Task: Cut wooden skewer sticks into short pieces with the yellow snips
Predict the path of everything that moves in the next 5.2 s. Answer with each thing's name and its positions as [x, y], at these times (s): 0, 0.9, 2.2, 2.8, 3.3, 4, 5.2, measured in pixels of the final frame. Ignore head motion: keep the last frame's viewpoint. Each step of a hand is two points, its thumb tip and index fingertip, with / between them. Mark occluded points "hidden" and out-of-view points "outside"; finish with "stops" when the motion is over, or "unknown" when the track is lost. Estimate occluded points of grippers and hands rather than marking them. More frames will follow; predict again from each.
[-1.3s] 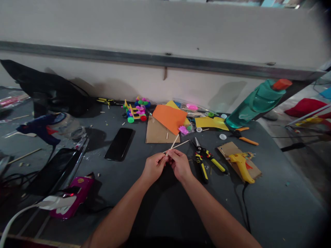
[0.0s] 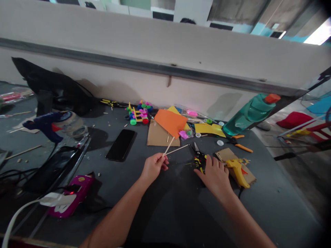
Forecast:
yellow and black snips: [200, 159] [181, 172] [183, 178] stops
wooden skewer stick: [169, 146] [171, 147] [178, 150] stops
right hand: [198, 167]/[208, 155] [188, 187]/[186, 172] [188, 192]/[184, 186] [189, 192]/[185, 187] [187, 194]/[179, 186] [186, 195]/[180, 186] [184, 193]/[178, 185]

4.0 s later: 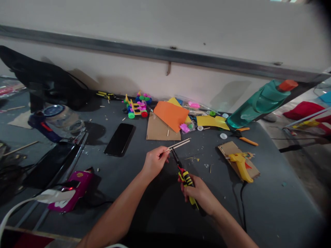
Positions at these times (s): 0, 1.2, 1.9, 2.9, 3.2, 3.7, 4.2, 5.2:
yellow and black snips: [185, 177] [184, 177] [196, 171] [200, 169] [199, 168] [199, 168] [199, 170] [202, 186]
black smartphone: [120, 140] [120, 140] [120, 140] [121, 138] [128, 137] [141, 129] stops
wooden skewer stick: [179, 145] [180, 147] [197, 145] [197, 145] [197, 145] [197, 145] [197, 145] [201, 155]
short wooden skewer piece: hidden hidden hidden [170, 157] [170, 157] [170, 157] [170, 157] [187, 157]
left hand: [169, 152]/[170, 155] [169, 154]/[172, 153] [169, 155]/[171, 151] [125, 151]/[108, 148] [131, 148]/[116, 145] [145, 140]/[125, 133] [154, 140]/[145, 130] [188, 157]/[188, 162]
right hand: [186, 191]/[180, 182] [184, 190]/[178, 181] [193, 182]/[190, 174] [199, 179]/[192, 172] [198, 178]/[192, 172] [198, 180]/[193, 173] [196, 180]/[192, 172] [205, 204]/[198, 191]

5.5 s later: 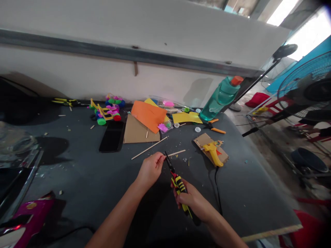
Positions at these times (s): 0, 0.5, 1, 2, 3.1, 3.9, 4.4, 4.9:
yellow and black snips: [177, 183] [177, 182] [177, 181] [177, 181] [176, 182] [175, 178] [174, 177] [172, 176]
right hand: [180, 200]/[174, 189] [179, 197]/[173, 187] [179, 200]/[173, 188] [179, 198]/[173, 187] [176, 199]/[173, 189] [176, 192]/[171, 182] [174, 193]/[170, 182] [172, 191]/[170, 182]

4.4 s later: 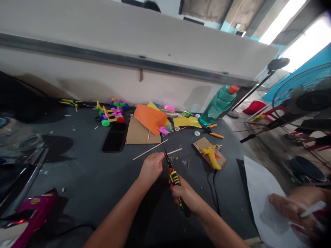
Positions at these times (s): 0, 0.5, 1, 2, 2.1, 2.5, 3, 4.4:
yellow and black snips: [174, 178] [172, 176] [178, 165] [168, 164] stops
wooden skewer stick: [174, 152] [173, 150] [181, 144] stops
short wooden skewer piece: hidden hidden [163, 157] [155, 154] stops
left hand: [160, 158]/[164, 162] [161, 158]/[166, 159] [162, 155]/[165, 160] [159, 154]/[160, 158] stops
right hand: [174, 192]/[171, 182] [172, 191]/[170, 183] [178, 175]/[180, 167] [173, 176]/[173, 161] [173, 177]/[173, 161] [173, 177]/[173, 163] [173, 176]/[172, 164] [171, 174]/[173, 162]

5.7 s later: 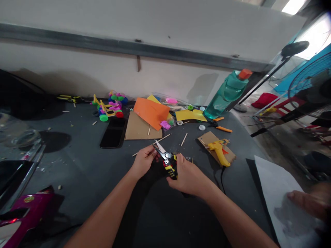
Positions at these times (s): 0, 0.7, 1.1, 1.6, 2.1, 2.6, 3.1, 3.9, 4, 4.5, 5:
yellow and black snips: [169, 163] [170, 159] [176, 156] [172, 161] [173, 163] [170, 164] [175, 158] [169, 162] [169, 162] [176, 156] [173, 161]
left hand: [159, 150]/[160, 155] [159, 148]/[160, 153] [160, 148]/[160, 148] [160, 149]/[161, 154] [159, 151]/[160, 155] [157, 152]/[158, 158] [159, 147]/[160, 150] [157, 150]/[157, 156] [156, 150]/[157, 156] [159, 148]/[162, 149] [159, 148]/[158, 148]
right hand: [170, 177]/[175, 163] [175, 169]/[177, 161] [178, 167]/[181, 157] [177, 172]/[177, 159] [176, 175]/[177, 163] [176, 176]/[175, 164] [176, 171]/[178, 162] [174, 175]/[175, 165] [174, 175]/[175, 165] [179, 169]/[180, 160] [178, 173]/[178, 161]

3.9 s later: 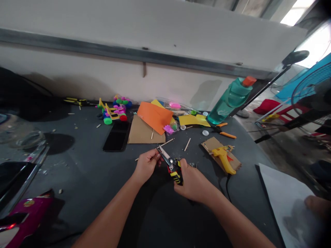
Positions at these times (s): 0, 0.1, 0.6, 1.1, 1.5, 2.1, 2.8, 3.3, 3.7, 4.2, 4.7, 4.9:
yellow and black snips: [173, 168] [172, 168] [180, 162] [177, 167] [177, 167] [173, 166] [173, 167] [171, 167] [175, 164] [173, 168] [170, 168] [171, 166]
left hand: [161, 155]/[161, 161] [160, 155]/[161, 161] [164, 153]/[166, 154] [163, 153]/[162, 153] [162, 153]/[163, 153] [160, 152]/[160, 154] [161, 150]/[160, 151] stops
right hand: [178, 182]/[180, 171] [178, 182]/[179, 171] [184, 176]/[184, 166] [182, 179]/[182, 167] [182, 181]/[182, 168] [179, 179]/[179, 170] [176, 180]/[177, 169] [175, 181]/[176, 170] [177, 177]/[178, 169] [175, 181]/[177, 169] [174, 181]/[175, 171] [175, 179]/[177, 170]

